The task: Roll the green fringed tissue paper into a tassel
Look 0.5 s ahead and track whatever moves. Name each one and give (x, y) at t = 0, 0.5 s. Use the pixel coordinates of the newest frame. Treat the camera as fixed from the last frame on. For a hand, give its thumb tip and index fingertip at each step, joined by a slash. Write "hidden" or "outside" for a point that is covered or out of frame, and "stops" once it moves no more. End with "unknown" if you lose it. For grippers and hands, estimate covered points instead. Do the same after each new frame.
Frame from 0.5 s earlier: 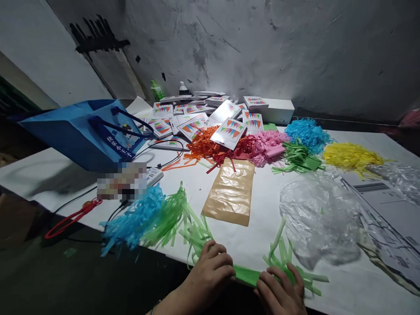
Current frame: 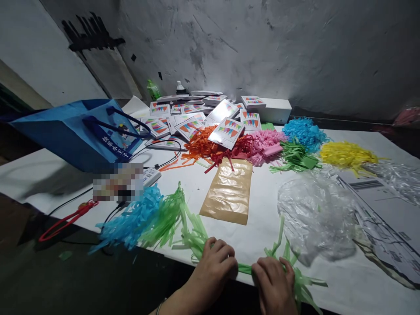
left hand: (230, 261)/(235, 268) (231, 270)/(232, 278)
right hand: (261, 273)/(253, 267) (258, 278)/(254, 284)

